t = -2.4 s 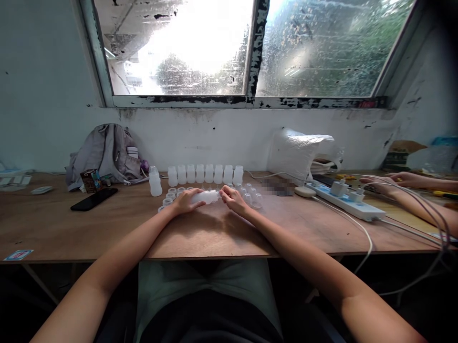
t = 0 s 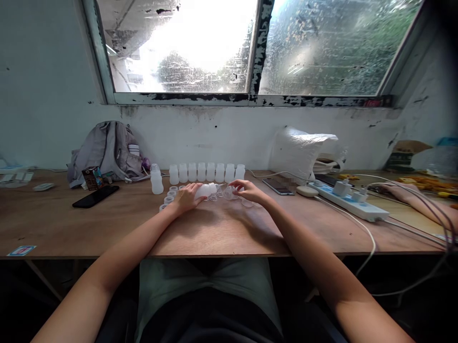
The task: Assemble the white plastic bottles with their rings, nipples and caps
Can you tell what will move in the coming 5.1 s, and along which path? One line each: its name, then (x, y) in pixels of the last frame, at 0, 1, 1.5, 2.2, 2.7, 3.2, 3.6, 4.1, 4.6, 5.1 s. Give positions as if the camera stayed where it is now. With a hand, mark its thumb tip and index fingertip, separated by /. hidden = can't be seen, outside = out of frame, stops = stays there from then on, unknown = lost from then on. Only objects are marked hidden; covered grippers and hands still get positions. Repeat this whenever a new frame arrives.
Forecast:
white plastic bottle: (203, 191) (204, 195) (204, 199) (205, 197) (213, 193) (203, 193) (203, 194) (175, 172) (165, 179) (166, 179)
white screw ring with nipple: (213, 190) (215, 194) (215, 200) (216, 197) (221, 189) (204, 180) (202, 181) (174, 160) hidden hidden
clear bottle cap: (229, 191) (222, 194) (219, 200) (221, 197) (225, 187) (204, 175) (203, 176) (175, 155) hidden hidden
left hand: (206, 197)/(204, 186) (205, 202)/(206, 189) (203, 206)/(205, 193) (206, 203)/(209, 192) (212, 202)/(213, 187) (210, 201)/(201, 181) (207, 170)/(203, 170) (181, 154)/(175, 155) (168, 162)/(162, 165) (167, 165)/(163, 162)
right hand: (234, 192)/(230, 187) (222, 195)/(220, 190) (220, 204)/(220, 198) (222, 202)/(221, 193) (225, 193)/(225, 179) (221, 194)/(222, 184) (221, 195)/(220, 186) (221, 196)/(219, 188) (220, 198)/(218, 191) (220, 199)/(217, 192)

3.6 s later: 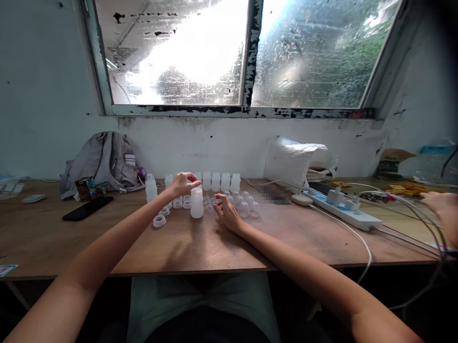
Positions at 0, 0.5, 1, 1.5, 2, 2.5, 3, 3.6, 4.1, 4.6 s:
white plastic bottle: (197, 205) (170, 181) (160, 189) stops
white screw ring with nipple: (197, 191) (170, 170) hidden hidden hidden hidden hidden hidden hidden hidden
clear bottle cap: (197, 187) (170, 165) hidden hidden hidden (158, 175) stops
white screw ring: (160, 221) (160, 221) (160, 221) (160, 221) (160, 221) (184, 212) (206, 203) (209, 208) (211, 209) (215, 207)
left hand: (201, 181)/(198, 180) (176, 164)/(171, 165) (163, 172)/(158, 174) (162, 175)/(159, 171) (175, 189)/(175, 184) (178, 211)/(176, 206) (207, 192)/(208, 199) (210, 196)/(213, 202) (212, 197)/(217, 204) (209, 195)/(215, 201)
right hand: (216, 206)/(215, 196) (216, 206)/(214, 198) (215, 208)/(213, 201) (215, 209)/(212, 202) (213, 212)/(210, 208) (209, 215)/(207, 205) (214, 209)/(211, 205) (214, 208)/(214, 205) (214, 210)/(216, 208) (217, 204)/(220, 206)

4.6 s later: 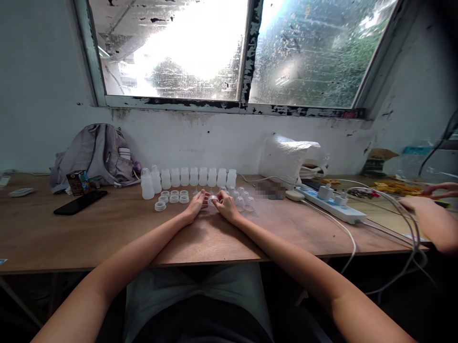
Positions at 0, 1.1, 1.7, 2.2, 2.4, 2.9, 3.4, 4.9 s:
white screw ring: (212, 201) (211, 199) (199, 195) (200, 196) (203, 198) (205, 199) (197, 204) (203, 185)
clear silicone nipple: (212, 199) hidden (202, 195) (204, 196) (203, 196) (200, 196) (197, 196) (204, 179)
white plastic bottle: (166, 179) (166, 179) (166, 179) (166, 179) (166, 179) (166, 179) (167, 179) (201, 200)
left hand: (206, 190)/(212, 196) (207, 202)/(210, 197) (200, 195)/(203, 191) (200, 190)/(206, 195) (206, 192)/(204, 203) (206, 190)/(202, 198) (171, 177)/(167, 171) (205, 206)/(200, 196)
right hand: (214, 199)/(217, 200) (211, 200)/(214, 201) (210, 197)/(209, 189) (208, 199)/(207, 201) (207, 201)/(207, 204) (206, 202)/(207, 207) (205, 205)/(206, 208) (207, 178)/(204, 177)

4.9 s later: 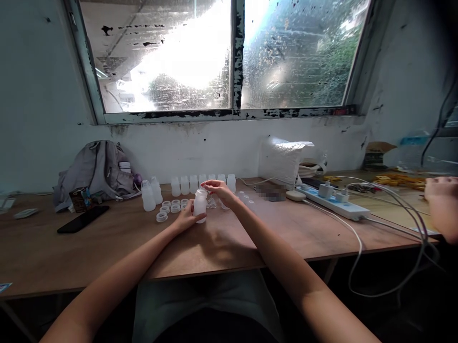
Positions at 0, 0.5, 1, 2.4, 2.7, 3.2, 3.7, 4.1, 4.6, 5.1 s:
white plastic bottle: (200, 209) (196, 203) (196, 204) (195, 209) (195, 211) (199, 211) (200, 205) (193, 205) (191, 204) (191, 202)
clear bottle cap: hidden hidden hidden hidden hidden hidden hidden (225, 200) (214, 179) (206, 190)
left hand: (206, 215)/(200, 204) (201, 209)/(200, 201) (200, 209)/(199, 204) (201, 206)/(203, 205) (201, 208)/(203, 206) (207, 208)/(207, 204) (206, 208)/(199, 198) (198, 211)/(193, 200) (198, 209)/(192, 201) (197, 208)/(192, 196)
right hand: (205, 186)/(202, 185) (208, 184)/(205, 184) (207, 185)/(209, 188) (202, 191)/(197, 191) (200, 191)/(198, 189) (200, 189)/(197, 189) (198, 190)/(197, 190) (223, 195)/(223, 195) (219, 176)/(219, 173) (209, 186)/(208, 183)

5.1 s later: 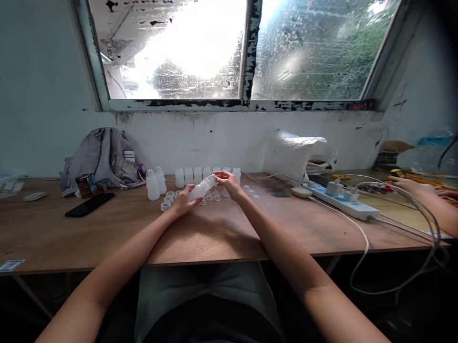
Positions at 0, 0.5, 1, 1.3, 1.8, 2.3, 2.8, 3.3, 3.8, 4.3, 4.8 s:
white screw ring: (205, 186) (205, 185) (213, 194) (213, 197) (213, 200) (213, 200) (213, 200) (213, 201) (213, 199) (215, 199) (197, 185)
white plastic bottle: (197, 192) (197, 192) (201, 199) (202, 201) (202, 203) (203, 204) (202, 203) (202, 203) (203, 201) (205, 202) (199, 197)
clear bottle cap: (211, 181) (209, 182) (219, 192) (219, 195) (219, 198) (218, 198) (218, 199) (218, 200) (218, 198) (219, 198) (197, 179)
left hand: (202, 199)/(197, 187) (202, 199)/(197, 187) (204, 207)/(204, 193) (204, 209)/(205, 195) (205, 211)/(206, 198) (204, 212)/(206, 199) (203, 211)/(205, 197) (203, 211)/(205, 196) (205, 206)/(205, 194) (208, 209)/(206, 197) (204, 199)/(197, 191)
right hand: (215, 177)/(213, 174) (213, 178)/(212, 176) (218, 175)/(214, 184) (214, 180)/(210, 191) (214, 183)/(211, 193) (212, 185)/(211, 194) (214, 183)/(210, 193) (212, 183)/(211, 194) (211, 183)/(211, 192) (211, 186)/(211, 193) (221, 177)/(214, 184)

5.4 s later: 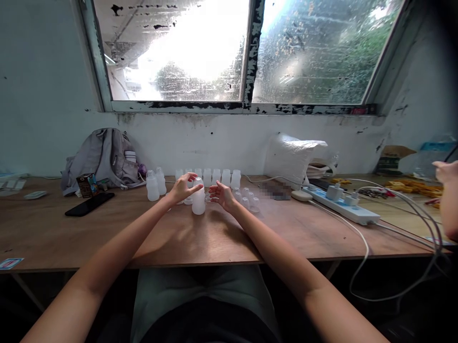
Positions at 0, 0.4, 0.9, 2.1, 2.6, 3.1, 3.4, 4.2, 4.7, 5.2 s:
white screw ring: (198, 189) (182, 167) hidden hidden (169, 172) stops
white plastic bottle: (198, 201) (183, 179) (172, 180) stops
clear bottle cap: (198, 182) (181, 163) hidden hidden (169, 167) stops
white screw ring: hidden (189, 199) (189, 199) (189, 199) (190, 192) (200, 195) (197, 194) (202, 199) stops
clear silicone nipple: hidden hidden hidden (212, 195) (203, 195) (203, 194) (200, 194) (203, 198) stops
left hand: (201, 185)/(197, 177) (188, 167)/(181, 163) (177, 168)/(170, 166) (174, 169)/(173, 160) (193, 198)/(193, 196) (200, 201)/(201, 190) (197, 199)/(198, 189) (205, 205)/(205, 195) (202, 206)/(200, 200) (203, 204)/(204, 195)
right hand: (217, 181)/(211, 188) (215, 181)/(211, 188) (212, 184)/(208, 191) (213, 189)/(211, 196) (203, 198)/(205, 194) (208, 199)/(202, 190) (205, 200)/(199, 188) (202, 198)/(205, 198) (200, 201)/(202, 200) (201, 198)/(203, 196)

